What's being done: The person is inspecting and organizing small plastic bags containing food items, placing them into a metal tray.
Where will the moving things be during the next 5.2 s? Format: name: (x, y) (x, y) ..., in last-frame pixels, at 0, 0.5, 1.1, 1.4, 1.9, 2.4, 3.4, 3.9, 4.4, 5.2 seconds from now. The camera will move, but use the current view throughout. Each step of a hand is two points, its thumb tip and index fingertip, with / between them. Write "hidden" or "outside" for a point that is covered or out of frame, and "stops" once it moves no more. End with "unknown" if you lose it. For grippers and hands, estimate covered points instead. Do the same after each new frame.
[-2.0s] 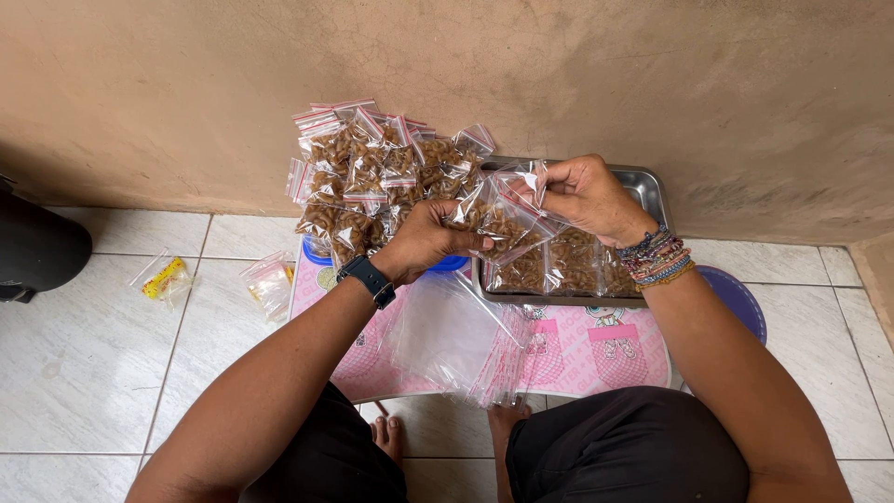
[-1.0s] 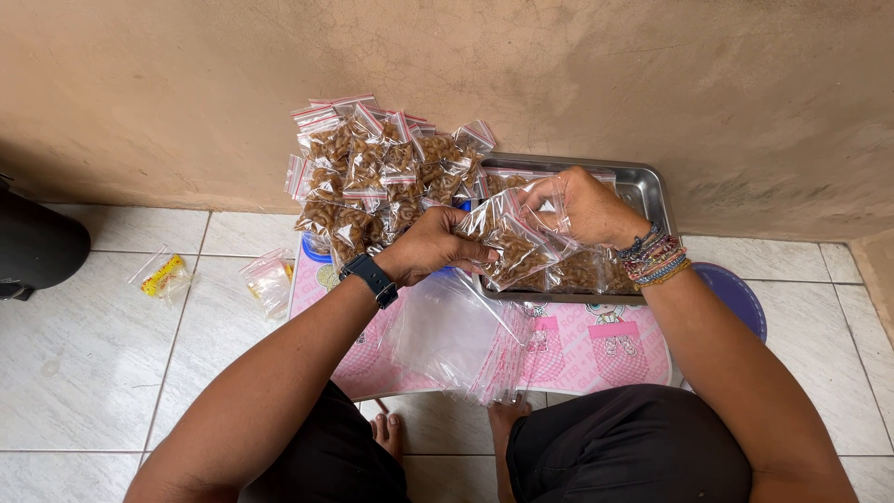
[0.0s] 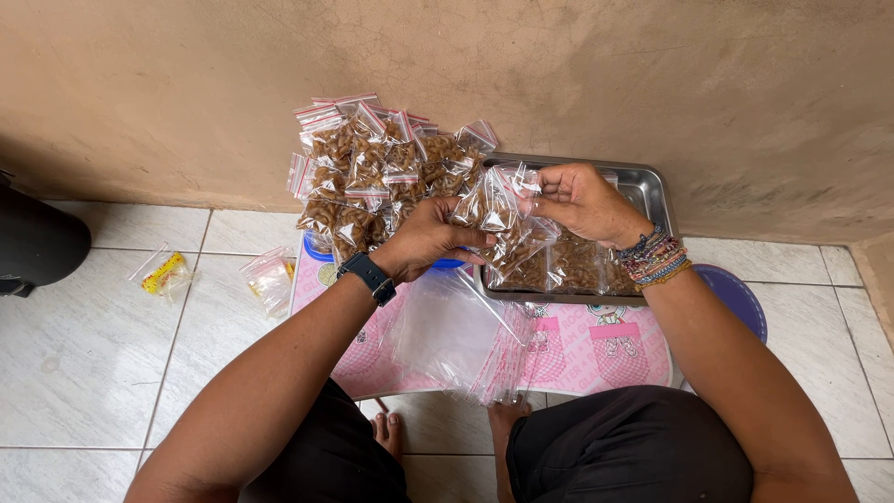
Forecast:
clear packet of brown snack pouches: (503, 221) (498, 200) (496, 201) (492, 207) (488, 194) (483, 188) (485, 181) (488, 188) (493, 201) (493, 209)
left hand: (489, 245)/(486, 223) (482, 223)/(477, 205) (486, 209)/(477, 194) (475, 202)/(468, 192) (491, 218)/(478, 184) (474, 206)/(466, 179) (488, 224)/(476, 190) (485, 220)/(476, 192) (463, 196)/(465, 194) (475, 193)/(475, 188)
right hand: (523, 206)/(522, 201) (575, 175)/(533, 136) (509, 182)/(514, 176) (497, 191)/(503, 171) (501, 194)/(512, 164) (512, 215)/(511, 155) (505, 216)/(506, 167) (515, 189)/(521, 180) (523, 175)/(519, 167) (510, 182)/(516, 168)

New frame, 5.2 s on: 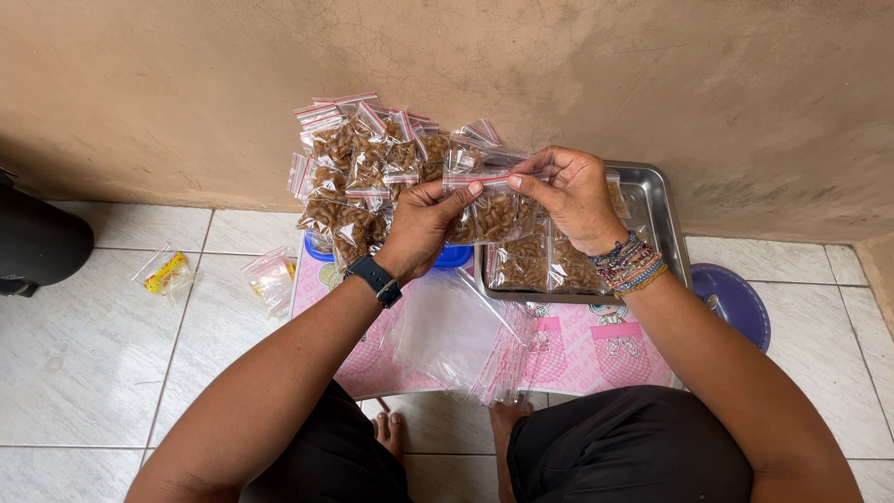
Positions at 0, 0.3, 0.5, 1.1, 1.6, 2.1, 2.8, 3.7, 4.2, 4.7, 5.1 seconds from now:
clear packet of brown snack pouches: (493, 208) (494, 204) (492, 202) (494, 204) (496, 208) (494, 196) (488, 190) (492, 184) (490, 185) (494, 192) (501, 204)
left hand: (475, 192)/(475, 187) (472, 188)/(471, 181) (468, 183)/(466, 180) (460, 179)/(463, 178) (463, 183)/(470, 180) (458, 171)/(456, 161) (443, 164)/(442, 153) (448, 168)/(446, 144) (445, 166)/(446, 157) (446, 173)/(440, 167) (451, 181)/(441, 186)
right hand: (510, 181)/(517, 167) (518, 168)/(523, 155) (519, 159)/(522, 152) (537, 149)/(539, 143) (533, 154)/(539, 145) (535, 154)/(561, 148) (531, 158)/(535, 149) (531, 162)/(532, 148) (530, 163)/(532, 161) (523, 181)/(533, 181) (543, 163)/(547, 159)

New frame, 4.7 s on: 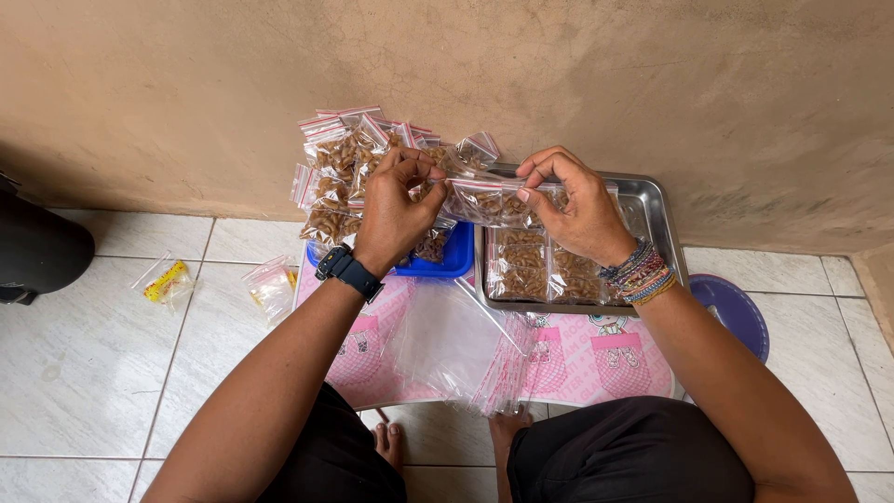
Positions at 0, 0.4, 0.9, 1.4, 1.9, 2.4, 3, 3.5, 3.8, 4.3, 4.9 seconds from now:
clear packet of brown snack pouches: (493, 201) (500, 214) (510, 210) (506, 247) (488, 202) (483, 202) (474, 198) (469, 202) (465, 201) (471, 208) (482, 222)
left hand: (446, 183)/(440, 177) (452, 191)/(442, 195) (457, 178)/(457, 186) (482, 216)/(479, 194) (483, 200)/(476, 200) (469, 205)/(467, 195) (462, 209)/(461, 195) (470, 203)/(461, 193) (467, 208)/(452, 199) (480, 211)/(468, 196) (485, 219)/(478, 212)
right hand: (522, 191)/(531, 191) (541, 174)/(545, 170) (544, 155)/(548, 155) (518, 188)/(521, 181) (503, 198)/(499, 204) (500, 194)/(499, 195) (495, 217)/(499, 204) (491, 214)/(496, 208) (493, 211)/(496, 207) (492, 202)/(498, 208) (490, 197)/(498, 202)

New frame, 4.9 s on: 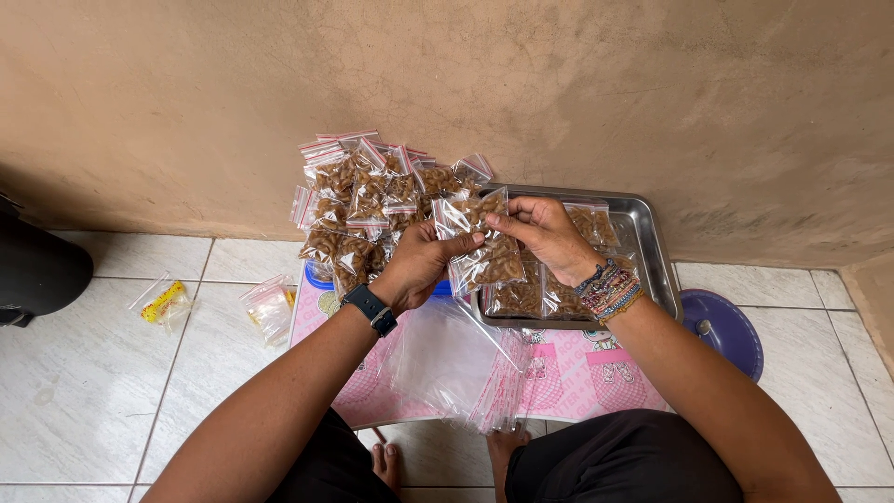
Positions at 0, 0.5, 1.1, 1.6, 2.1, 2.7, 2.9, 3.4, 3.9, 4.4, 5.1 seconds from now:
clear packet of brown snack pouches: (478, 240) (489, 251) (473, 237) (477, 234) (478, 235) (498, 234) (508, 235) (525, 233) (547, 239) (628, 247) (633, 277)
left hand: (480, 237)/(474, 230) (487, 250)/(482, 243) (478, 232)/(471, 229) (481, 237)/(472, 228) (489, 246)/(478, 231) (498, 243)/(492, 231) (504, 244)/(497, 228) (515, 234)/(516, 223) (503, 217)/(507, 228) (524, 213)/(521, 214) (494, 178)/(497, 177)
right hand: (485, 217)/(493, 222) (480, 227)/(492, 223) (489, 233)/(493, 235) (487, 252)/(489, 239) (489, 261)/(490, 240) (511, 231)/(505, 222) (518, 233)/(513, 222) (530, 236)/(528, 223) (544, 236)/(545, 232) (626, 239)/(628, 236) (629, 267)/(635, 269)

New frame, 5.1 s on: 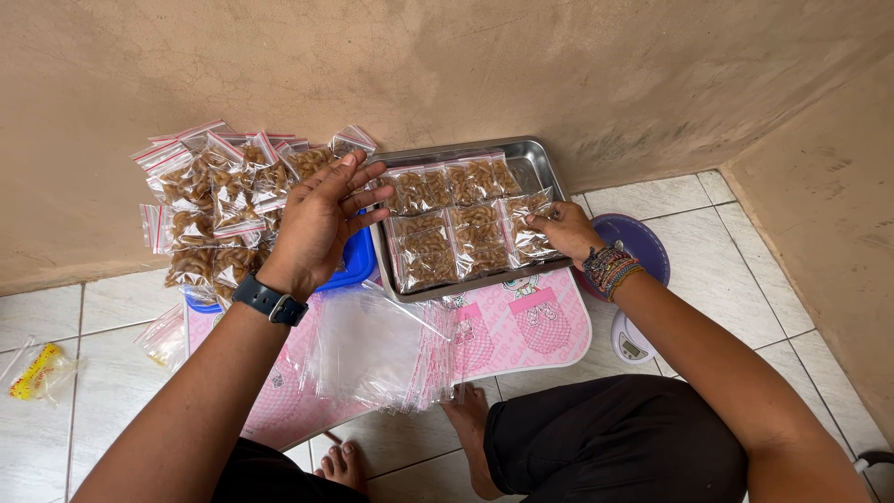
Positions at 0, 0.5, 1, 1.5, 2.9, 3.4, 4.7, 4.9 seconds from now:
clear packet of brown snack pouches: (531, 226) (528, 232) (501, 243) (451, 262) stops
clear plastic sleeve bag: hidden hidden hidden (363, 341) (379, 235) (339, 219) (313, 177) (315, 180)
left hand: (349, 157)/(362, 155) (327, 140)/(341, 138) (386, 300)/(386, 292) (352, 250)/(353, 250) (328, 239)/(339, 243) (324, 206)/(336, 218) (292, 152)/(291, 160) (301, 158)/(299, 163)
right hand: (529, 217)/(536, 218) (520, 235)/(548, 216) (466, 223)/(464, 193) (399, 365)/(377, 334) (391, 207)/(386, 216) (364, 199)/(356, 182) (299, 309)/(290, 302) (297, 299)/(297, 287)

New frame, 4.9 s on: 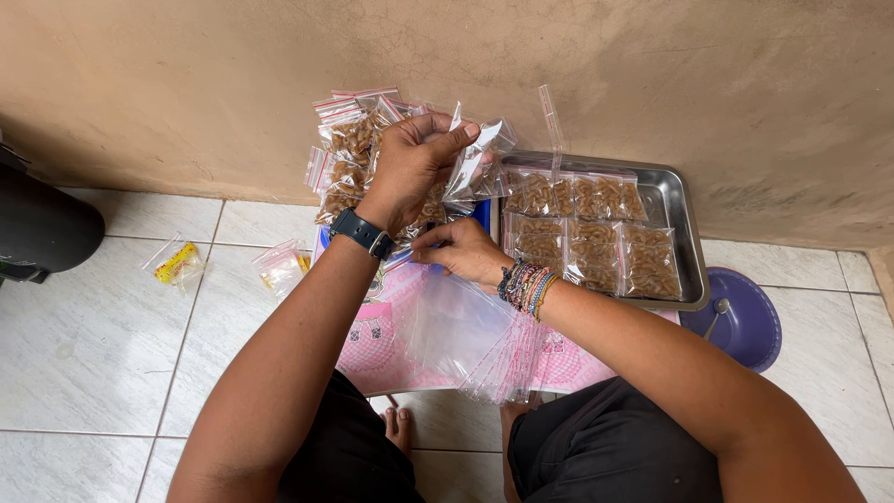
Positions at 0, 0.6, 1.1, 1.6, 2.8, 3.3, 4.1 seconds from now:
clear plastic sleeve bag: (478, 154) (477, 153) (468, 158) (487, 161) (499, 176) (494, 185) (488, 180)
small zip bag of brown snacks: (425, 228) (448, 243) (569, 151) (596, 126) (521, 190) (514, 196) (494, 191)
left hand: (476, 130)/(467, 135) (472, 130)/(463, 133) (462, 137)/(450, 135) (462, 148)/(466, 136) (500, 180)/(497, 162) (492, 186)/(488, 183) (487, 176)/(484, 173)
right hand: (415, 258)/(415, 247) (467, 230)/(468, 227) (604, 138)/(603, 135) (648, 110)/(650, 105) (535, 170)/(537, 155) (524, 182)/(526, 165) (519, 183)/(513, 173)

